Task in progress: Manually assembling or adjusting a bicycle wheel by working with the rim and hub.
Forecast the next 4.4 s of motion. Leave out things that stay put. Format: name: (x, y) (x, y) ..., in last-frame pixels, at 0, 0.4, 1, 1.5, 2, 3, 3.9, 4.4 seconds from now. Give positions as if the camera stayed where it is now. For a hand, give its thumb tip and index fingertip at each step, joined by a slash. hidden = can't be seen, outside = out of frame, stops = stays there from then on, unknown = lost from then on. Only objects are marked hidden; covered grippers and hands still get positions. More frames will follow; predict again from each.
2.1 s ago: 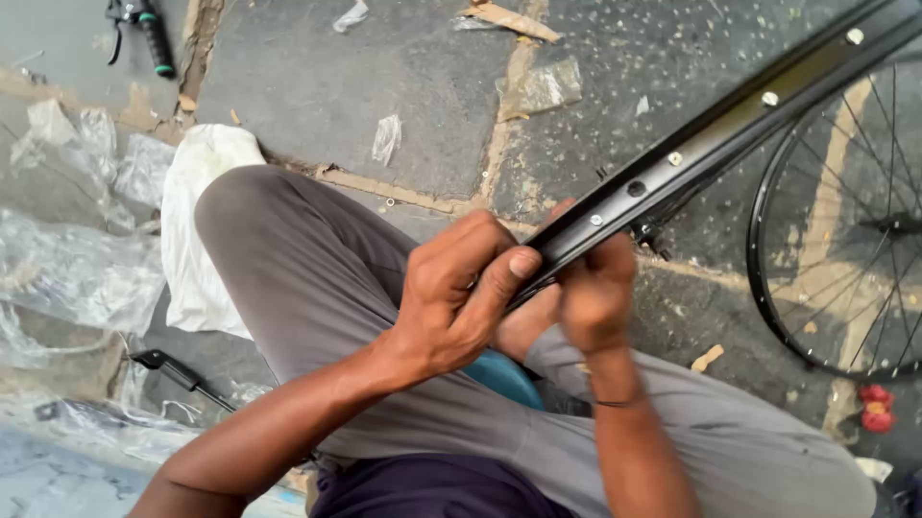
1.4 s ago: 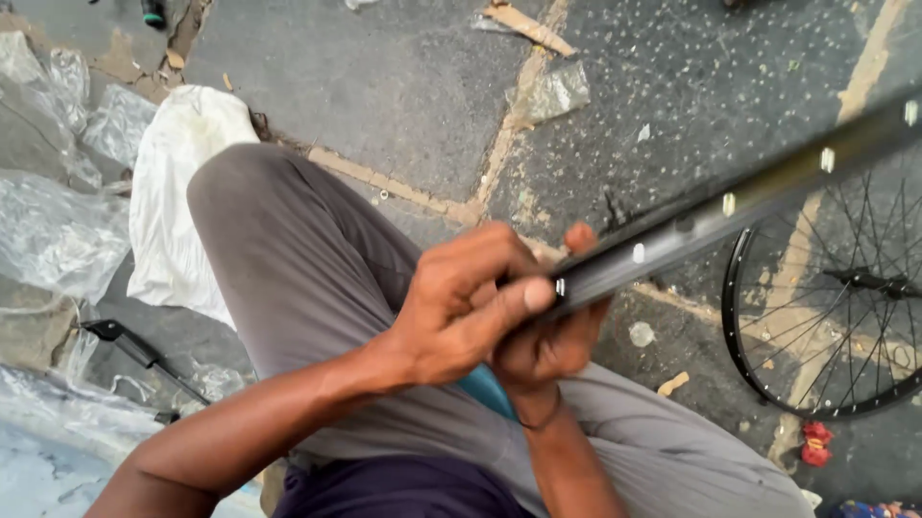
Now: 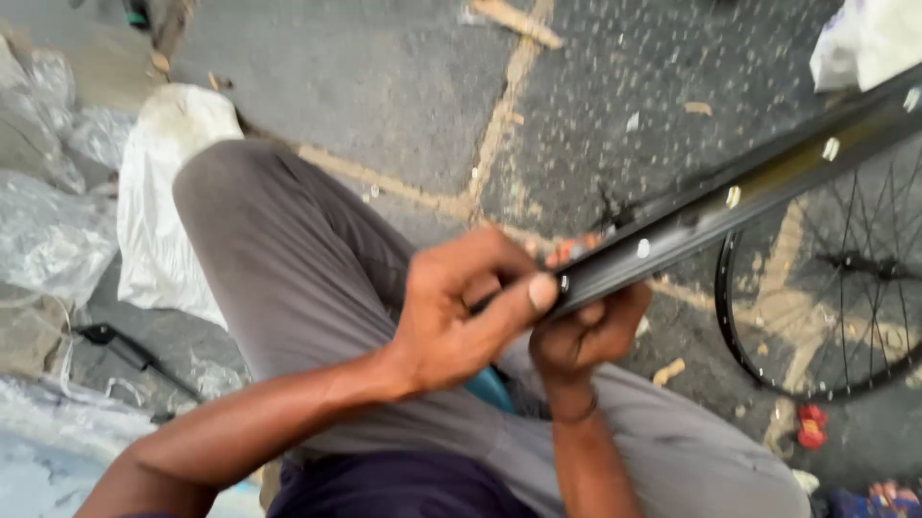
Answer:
black spoked bicycle wheel: (720, 204) (707, 203) (722, 201) (736, 176) (713, 163) (715, 206) (729, 209) (722, 217)
left hand: (541, 287)/(531, 286) (546, 278)/(538, 278) (563, 287)/(545, 278) (599, 244)/(562, 245) (520, 275)/(481, 288) (551, 298)/(516, 304) (542, 295)/(537, 278) (544, 292)/(518, 299)
right hand: (596, 315)/(609, 255) (548, 286)/(575, 245) (575, 310)/(603, 233) (589, 280)/(600, 247) (551, 272)/(581, 251) (608, 289)/(593, 262) (614, 308)/(620, 260) (607, 281)/(634, 255)

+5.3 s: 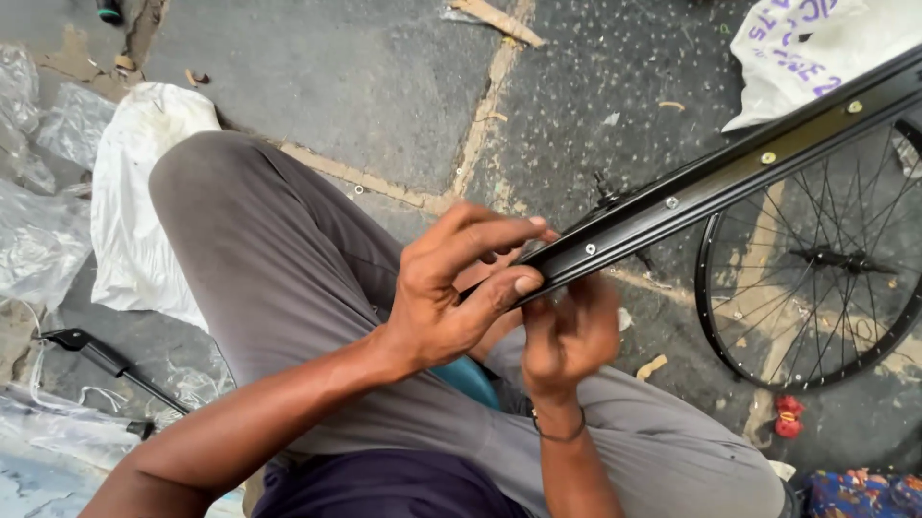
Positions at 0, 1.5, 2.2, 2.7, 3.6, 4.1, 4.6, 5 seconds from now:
black spoked bicycle wheel: (713, 183) (703, 211) (682, 203) (716, 179) (706, 195) (711, 154) (712, 131) (718, 134)
left hand: (532, 280)/(533, 220) (515, 281)/(507, 294) (476, 249)/(497, 258) (575, 244)/(535, 259) (526, 279)/(508, 287) (518, 253)/(496, 240) (558, 220)/(545, 181) (555, 228)/(526, 242)
right hand: (538, 289)/(572, 247) (582, 291)/(597, 264) (584, 273)/(560, 238) (596, 269)/(623, 257) (522, 286)/(551, 261) (548, 266)/(551, 249) (593, 230)/(594, 208) (574, 236)/(582, 201)

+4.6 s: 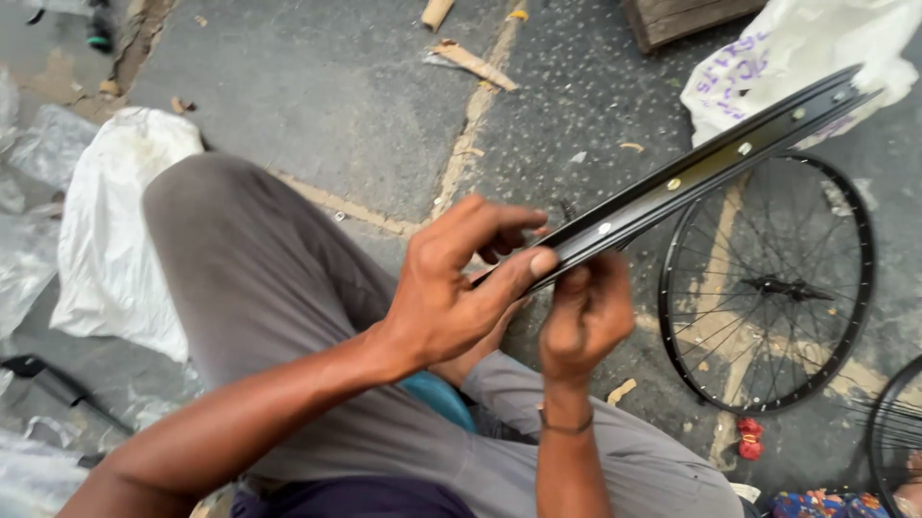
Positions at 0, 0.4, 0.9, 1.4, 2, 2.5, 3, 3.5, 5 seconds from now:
black spoked bicycle wheel: (677, 184) (682, 187) (684, 192) (683, 187) (669, 238) (627, 246) (603, 246) (631, 243) (657, 215)
small round metal spoke wrench: hidden hidden hidden (539, 240) (707, 317) (655, 311) (612, 306) (597, 311) (562, 251)
left hand: (548, 258)/(535, 223) (543, 265)/(515, 277) (549, 267)/(524, 261) (544, 264)/(507, 267) (485, 345)/(470, 299) (531, 335)/(476, 319) (476, 363)/(450, 297) (527, 341)/(509, 291) (570, 324)/(548, 229)
right hand: (573, 267)/(573, 247) (557, 272)/(563, 240) (545, 276)/(583, 241) (560, 267)/(566, 240) (702, 351)/(700, 336) (788, 408)/(765, 374) (594, 323)/(608, 300) (580, 327)/(621, 306) (591, 276)/(590, 243)

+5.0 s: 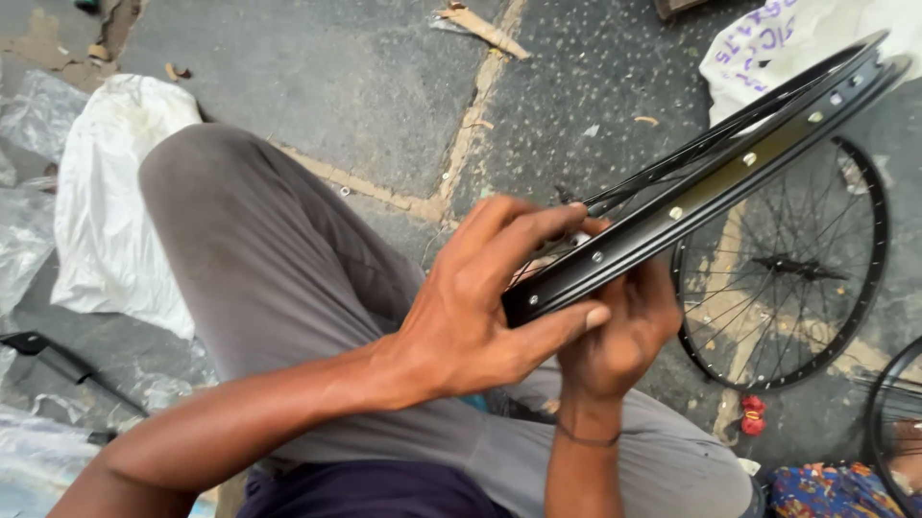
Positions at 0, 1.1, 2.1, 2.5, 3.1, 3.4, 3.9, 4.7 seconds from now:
black spoked bicycle wheel: (691, 201) (711, 226) (703, 214) (708, 215) (693, 200) (686, 176) (684, 164) (679, 170)
small round metal spoke wrench: (581, 239) (598, 255) (631, 225) (643, 213) (617, 284) (604, 321) (604, 250) hidden
left hand: (595, 321)/(573, 218) (601, 347)/(589, 237) (605, 336)/(612, 225) (603, 331)/(590, 261) (596, 322)/(573, 245) (596, 289)/(587, 217) (565, 293)/(561, 236) (573, 288)/(553, 216)
right hand: (613, 266)/(611, 230) (593, 257)/(642, 261) (602, 309)/(647, 236) (665, 240)/(659, 213) (585, 285)/(610, 225) (589, 280)/(611, 250) (582, 264)/(627, 246) (563, 250)/(588, 226)

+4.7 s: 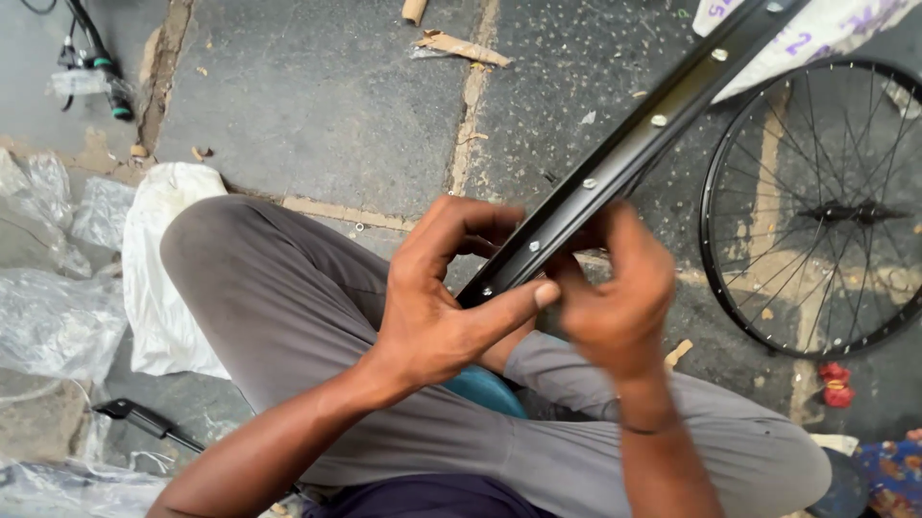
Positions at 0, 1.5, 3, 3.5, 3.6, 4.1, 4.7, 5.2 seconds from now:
black spoked bicycle wheel: (634, 148) (634, 153) (678, 176) (655, 184) (659, 196) (653, 203) (655, 172) (648, 135)
small round metal spoke wrench: hidden hidden hidden hidden hidden hidden (603, 279) (633, 215)
left hand: (545, 286)/(513, 219) (554, 291)/(529, 224) (579, 319)/(574, 226) (569, 324)/(563, 243) (569, 327)/(575, 242) (572, 339)/(577, 244) (562, 317)/(531, 218) (553, 294)/(544, 202)
right hand: (541, 249)/(564, 221) (554, 250)/(559, 221) (551, 293)/(589, 261) (541, 298)/(596, 275) (544, 310)/(593, 280) (550, 316)/(601, 281) (564, 266)/(615, 250) (617, 235)/(634, 218)

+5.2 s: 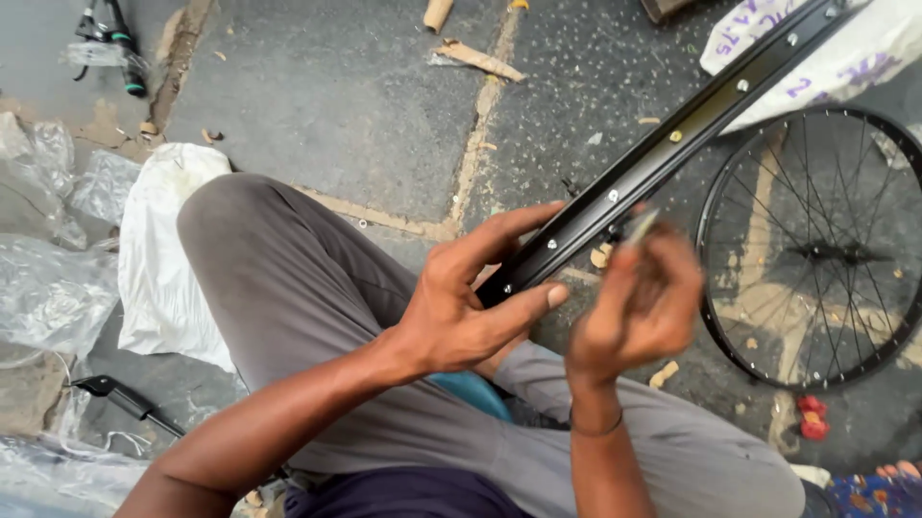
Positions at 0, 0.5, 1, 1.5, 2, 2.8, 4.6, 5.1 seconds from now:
black spoked bicycle wheel: (663, 151) (648, 152) (649, 155) (650, 152) (668, 171) (664, 196) (585, 296) (578, 227)
small round metal spoke wrench: (641, 227) (600, 250) (564, 270) (572, 285) hidden hidden hidden (551, 293)
left hand: (559, 296)/(558, 207) (551, 282)/(527, 210) (547, 285)/(530, 207) (554, 294)/(552, 213) (562, 310)/(556, 240) (567, 322)/(547, 254) (508, 398)/(518, 284) (526, 315)/(512, 244)
right hand: (625, 246)/(642, 231) (557, 244)/(559, 207) (535, 236)/(586, 220) (534, 259)/(580, 249) (542, 286)/(589, 265) (561, 280)/(569, 232) unknown

